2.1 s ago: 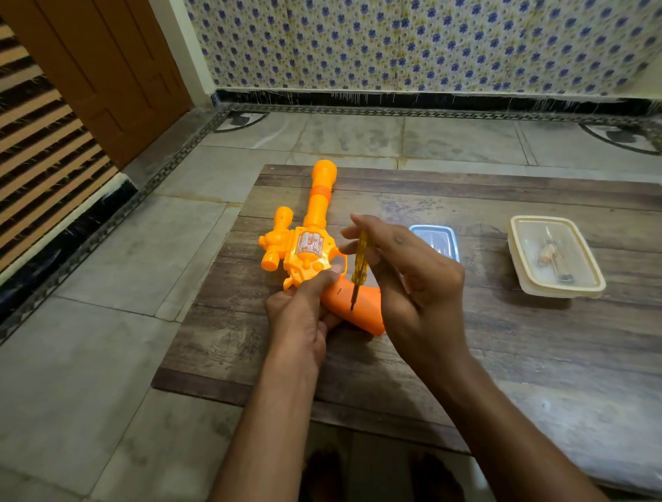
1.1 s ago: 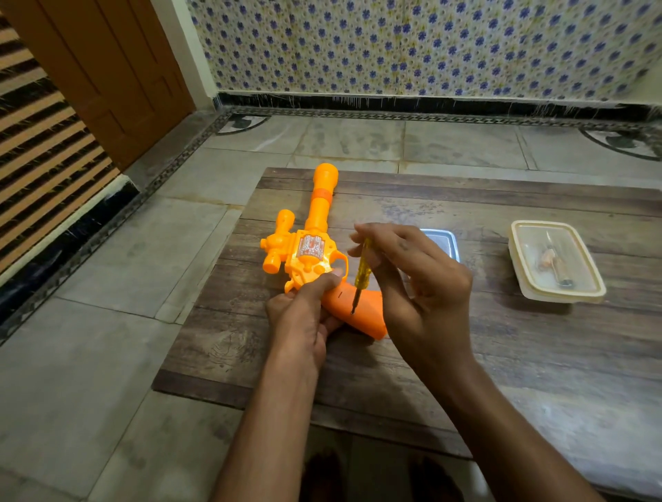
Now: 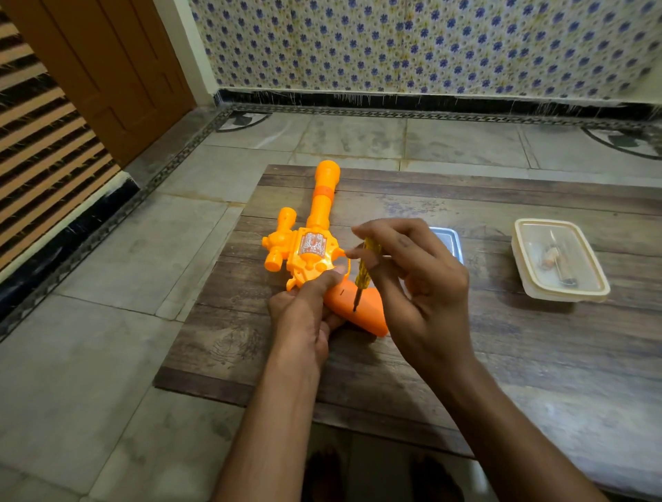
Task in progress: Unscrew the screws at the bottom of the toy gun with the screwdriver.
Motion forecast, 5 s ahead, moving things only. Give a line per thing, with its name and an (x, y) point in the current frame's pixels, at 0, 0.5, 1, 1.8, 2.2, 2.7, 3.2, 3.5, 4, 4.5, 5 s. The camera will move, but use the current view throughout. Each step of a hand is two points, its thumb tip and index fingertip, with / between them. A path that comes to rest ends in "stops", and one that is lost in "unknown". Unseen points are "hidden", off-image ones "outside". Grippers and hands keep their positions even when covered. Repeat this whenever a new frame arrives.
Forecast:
orange toy gun: (313, 255) (314, 254) (314, 254) (308, 254) (296, 251) (291, 254) (291, 254) (293, 246) (355, 230) (377, 231) (309, 230)
yellow screwdriver: (363, 274) (365, 272) (361, 272) (382, 253) (367, 257) (360, 242) (363, 253) stops
orange battery cover: (363, 304) (362, 304) (359, 303) (358, 300) (340, 301) (336, 304) (335, 304) (335, 293) (337, 294) (340, 295) (343, 295)
left hand: (345, 274)/(333, 269) (346, 275)/(335, 268) (341, 275)/(332, 269) (342, 272)/(328, 269) (325, 270)/(315, 266) (320, 272)/(307, 268) (316, 274)/(304, 268) (313, 269)/(310, 264) (374, 251)/(347, 234) (394, 268)/(362, 241) (315, 241)/(316, 275)
right hand: (370, 253)/(362, 228) (370, 254)/(367, 214) (362, 261)/(358, 216) (391, 244)/(393, 215) (373, 251)/(361, 247) (361, 274)/(347, 268) (357, 283)/(343, 257) (352, 265)/(346, 272) (361, 291)/(343, 287) (365, 299)/(346, 282) (402, 313)/(376, 292)

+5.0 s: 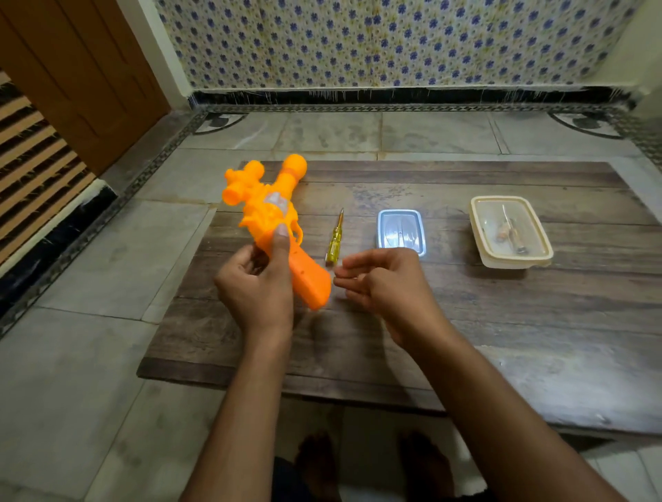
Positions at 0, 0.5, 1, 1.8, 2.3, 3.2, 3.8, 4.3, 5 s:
orange toy gun: (274, 216) (269, 232) (270, 231) (271, 232) stops
orange battery cover: (310, 275) (313, 280) (316, 279) (317, 278) (316, 277) (313, 280) (315, 280) (313, 280) (295, 273)
left hand: (280, 226)/(285, 259) (280, 241)/(290, 254) (281, 241)/(290, 260) (284, 242)/(291, 257) (282, 243)/(286, 251) (281, 251)/(280, 257) (282, 251)/(282, 256) (279, 251)/(277, 256) (289, 253)/(292, 258)
right hand: (367, 288)/(343, 271) (395, 303)/(379, 296) (394, 296)/(393, 302) (386, 317)/(400, 315) (389, 318)/(406, 319) (395, 326)/(402, 318) (387, 301)/(394, 306) (357, 282)/(364, 282) (321, 301)/(309, 266)

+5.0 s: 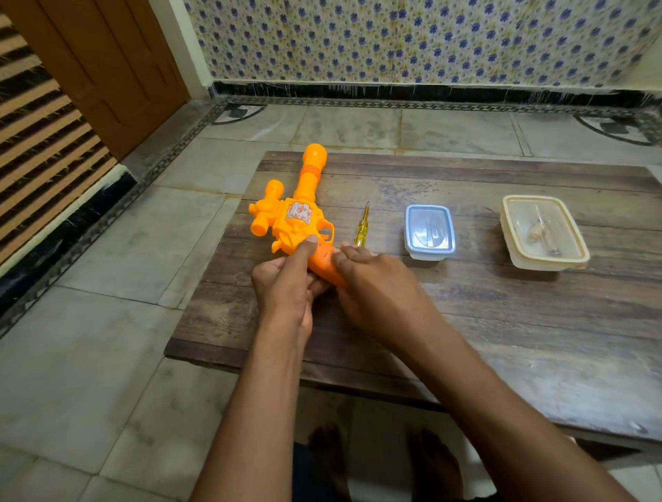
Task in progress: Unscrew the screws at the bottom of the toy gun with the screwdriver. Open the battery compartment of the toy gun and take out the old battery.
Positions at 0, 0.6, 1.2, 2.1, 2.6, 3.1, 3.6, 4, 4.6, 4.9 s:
orange toy gun: (298, 224) (298, 225) (297, 227) (299, 228) (289, 230) (283, 228) (287, 233) stops
yellow screwdriver: (362, 229) (362, 229) (362, 229) (362, 229) (362, 229) (361, 228) (368, 234) (355, 244) (347, 239) (342, 232)
orange battery cover: (327, 262) (328, 259) (418, 261) (451, 303) (455, 301) (460, 298) stops
AA battery: hidden hidden (348, 258) (349, 259) (336, 264) (328, 263) (332, 269) stops
AA battery: hidden hidden (344, 266) (344, 266) (331, 271) (325, 271) (329, 277) stops
left hand: (318, 242)/(322, 247) (322, 245)/(321, 250) (320, 241)/(318, 242) (321, 240)/(311, 242) (311, 245)/(307, 246) (303, 244)/(303, 245) (309, 251)/(305, 249) stops
right hand: (348, 291)/(337, 256) (348, 280)/(343, 263) (429, 267)/(410, 243) (460, 312)/(441, 295) (395, 269)/(379, 257) (361, 263)/(360, 268) (387, 224)/(383, 220) (374, 231)/(374, 226) (348, 231)/(358, 209) (332, 231)/(350, 208)

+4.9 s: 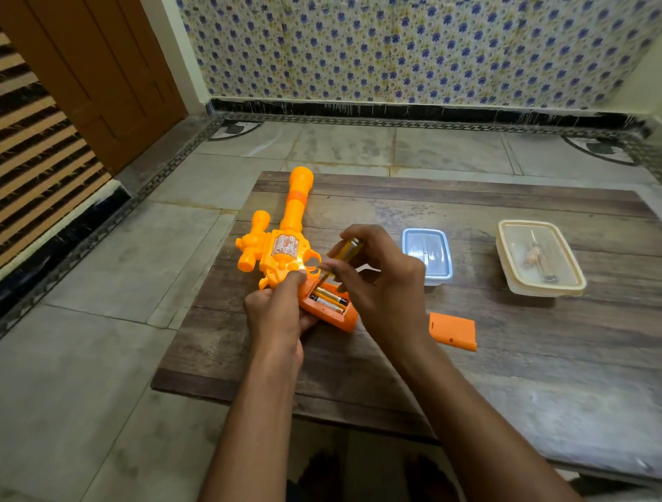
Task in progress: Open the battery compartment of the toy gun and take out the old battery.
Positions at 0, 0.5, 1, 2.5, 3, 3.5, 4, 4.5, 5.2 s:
yellow screwdriver: (337, 260) (310, 236) (292, 225) (338, 266) (330, 246) (347, 231) (364, 260) (363, 271) (377, 257)
AA battery: (331, 297) (313, 297) (296, 295) hidden hidden (320, 247) stops
AA battery: (327, 304) (320, 304) (314, 303) hidden (312, 300) (310, 301) (318, 300) stops
right hand: (327, 260)/(345, 236) (294, 245)/(303, 207) (272, 229)/(279, 186) (318, 288)/(320, 263) (337, 256)/(331, 232) (341, 236)/(340, 228) (360, 252)/(361, 243) (358, 273)/(356, 259) (378, 249)/(381, 236)

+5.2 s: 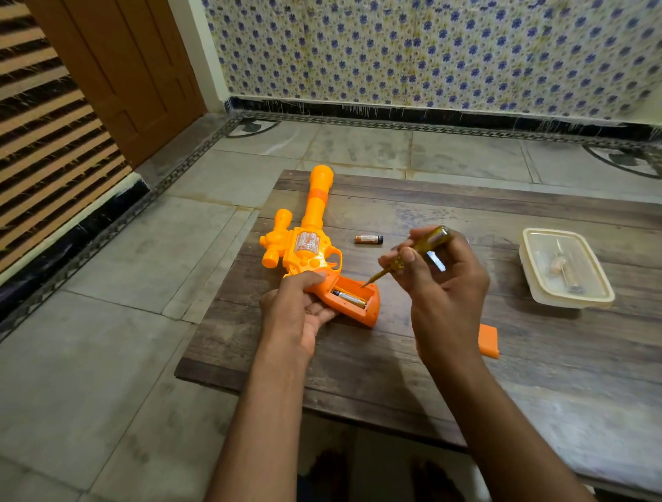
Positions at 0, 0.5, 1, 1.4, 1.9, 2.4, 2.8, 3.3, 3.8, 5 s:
orange toy gun: (307, 253) (308, 251) (307, 253) (307, 253) (305, 251) (314, 239) (303, 243) (303, 249) (300, 246) (299, 240)
yellow screwdriver: (405, 259) (395, 267) (417, 269) (420, 240) (395, 260) (377, 266) (374, 252) (378, 256) (342, 197) (353, 220)
AA battery: (350, 298) (350, 299) (349, 292) (353, 296) (369, 261) (365, 270) (371, 248) stops
left hand: (326, 280)/(320, 272) (327, 280)/(321, 274) (327, 280)/(321, 275) (326, 281)/(320, 273) (322, 279)/(317, 272) (330, 264)/(330, 271) (320, 270)/(324, 271) (319, 274)/(316, 272) (315, 271)/(315, 271) (313, 265)/(315, 267)
right hand: (407, 251)/(410, 239) (393, 265)/(391, 256) (420, 257)/(425, 248) (403, 254)/(403, 240) (387, 269)/(387, 261) (378, 272)/(377, 264) (367, 259)/(369, 251) (366, 251)/(378, 228) (344, 211)/(336, 181) (345, 260)/(337, 260)

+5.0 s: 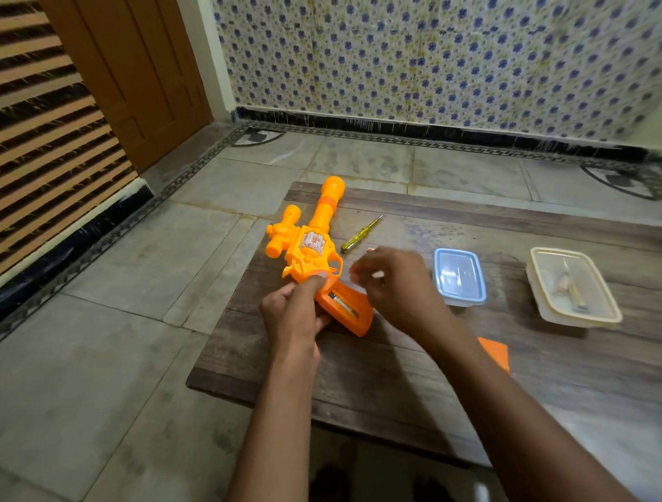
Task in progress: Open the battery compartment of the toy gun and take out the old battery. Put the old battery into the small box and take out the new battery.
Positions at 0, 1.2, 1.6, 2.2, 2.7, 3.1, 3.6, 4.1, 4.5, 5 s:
orange toy gun: (312, 253) (350, 229) (308, 253) (305, 274) (309, 282) stops
AA battery: (344, 305) (373, 290) (374, 273) (374, 271) (377, 275) (385, 271) (385, 271) hidden hidden hidden
small box with blue lid: (458, 276) (458, 276) (458, 276) (458, 276) (458, 276) (458, 276) (466, 273) (483, 251) (487, 254) (484, 261)
left hand: (326, 278)/(329, 279) (369, 248)/(357, 256) (319, 273)/(320, 293) (316, 289)/(319, 315) (324, 296)/(320, 324) (367, 286)/(369, 288) (423, 290)/(444, 273) (452, 261)/(456, 252) (475, 257)/(472, 247) (462, 250)/(467, 258)
right hand: (359, 273)/(350, 274) (370, 302)/(356, 288) (385, 284)/(377, 276) (386, 282)/(384, 277) (391, 285)/(387, 271) (449, 286)/(440, 265) (496, 288)/(489, 271) (474, 274)/(502, 229) (468, 272)/(502, 232) (466, 278)/(495, 232)

